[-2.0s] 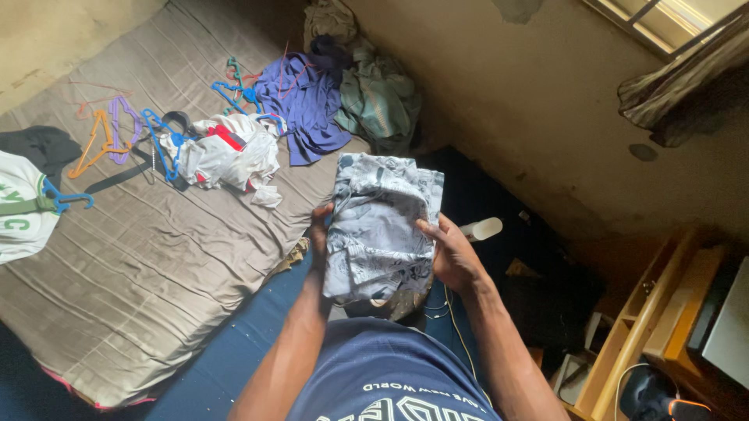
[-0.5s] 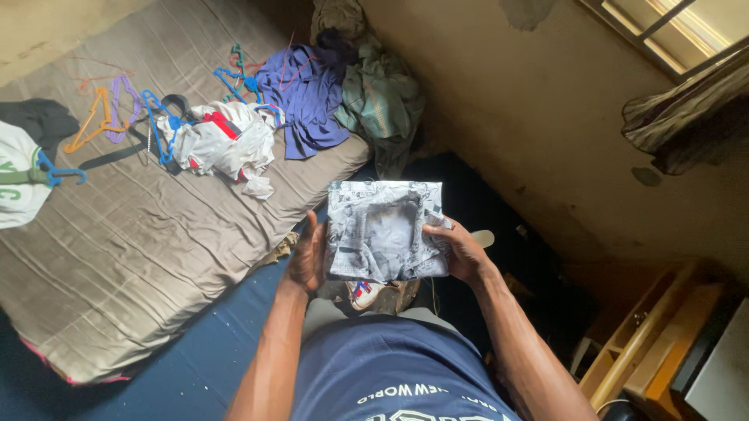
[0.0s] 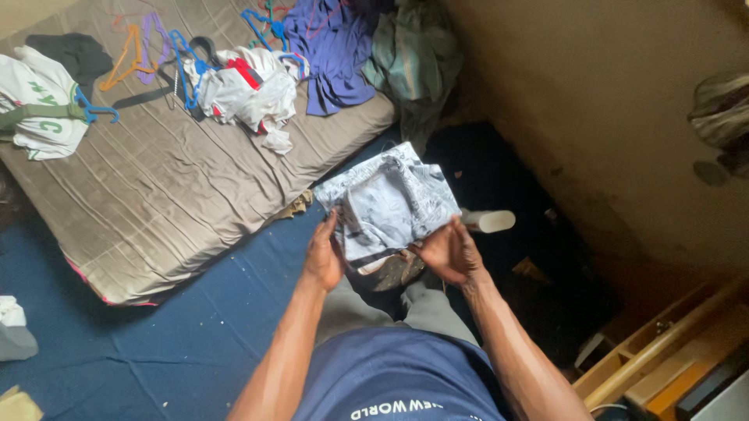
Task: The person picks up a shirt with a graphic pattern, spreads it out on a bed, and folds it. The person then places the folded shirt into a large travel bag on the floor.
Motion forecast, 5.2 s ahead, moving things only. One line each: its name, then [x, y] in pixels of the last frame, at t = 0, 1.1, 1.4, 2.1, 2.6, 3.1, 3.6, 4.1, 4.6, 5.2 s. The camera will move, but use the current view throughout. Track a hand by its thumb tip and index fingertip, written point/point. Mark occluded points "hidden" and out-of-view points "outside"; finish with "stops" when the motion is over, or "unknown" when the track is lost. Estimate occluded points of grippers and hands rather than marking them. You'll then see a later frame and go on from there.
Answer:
folded light blue patterned shirt: [389, 205] [355, 254] [363, 260] [377, 273] [387, 266] [386, 270] [384, 274] [381, 274] [307, 316] [307, 316]
brown patterned travel bag: [389, 271] [392, 236] [387, 242] [382, 240] [379, 240] [382, 242] [376, 241] [373, 242] [298, 300] [298, 300]
left hand: [336, 212]/[351, 207] [348, 250]/[352, 250] [358, 256]/[360, 256] [386, 265]/[388, 261] [388, 255]/[386, 257] [390, 263]/[388, 259] [387, 271]/[389, 266] [382, 273]/[379, 267] [360, 261]/[360, 258] [266, 294]/[273, 288]
right hand: [457, 216]/[420, 204] [399, 273]/[399, 266] [402, 289]/[402, 286] [399, 271]/[403, 261] [404, 270]/[407, 261] [402, 281]/[411, 286] [396, 275]/[412, 271] [394, 277]/[407, 273] [384, 276]/[385, 273] [328, 289]/[325, 283]

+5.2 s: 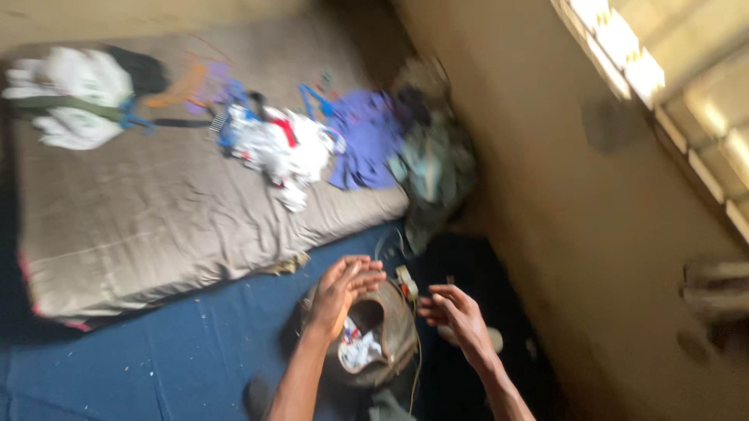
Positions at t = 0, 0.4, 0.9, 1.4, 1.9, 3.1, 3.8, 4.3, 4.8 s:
left hand: [356, 264]/[366, 262] [100, 388]/[127, 370] outside outside outside outside outside outside outside
right hand: [437, 296]/[430, 289] [324, 302]/[318, 296] outside outside outside outside outside outside outside

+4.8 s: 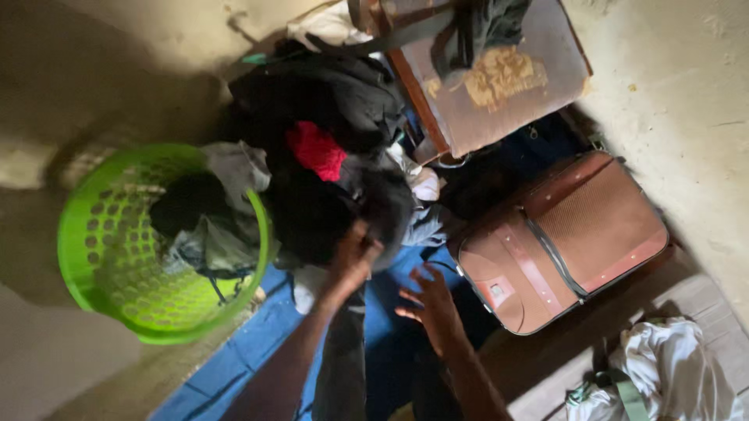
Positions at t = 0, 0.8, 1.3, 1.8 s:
black jeans: [351, 210] [383, 225] [370, 191] [386, 253]
small red cloth: [316, 150] [316, 150] [293, 162] outside
left hand: [379, 244]/[371, 233] [332, 192]/[324, 176] [311, 167]/[315, 159] [207, 317]/[216, 288]
right hand: [414, 283]/[404, 283] [418, 255]/[419, 235] [397, 207]/[399, 196] [431, 241]/[428, 201]

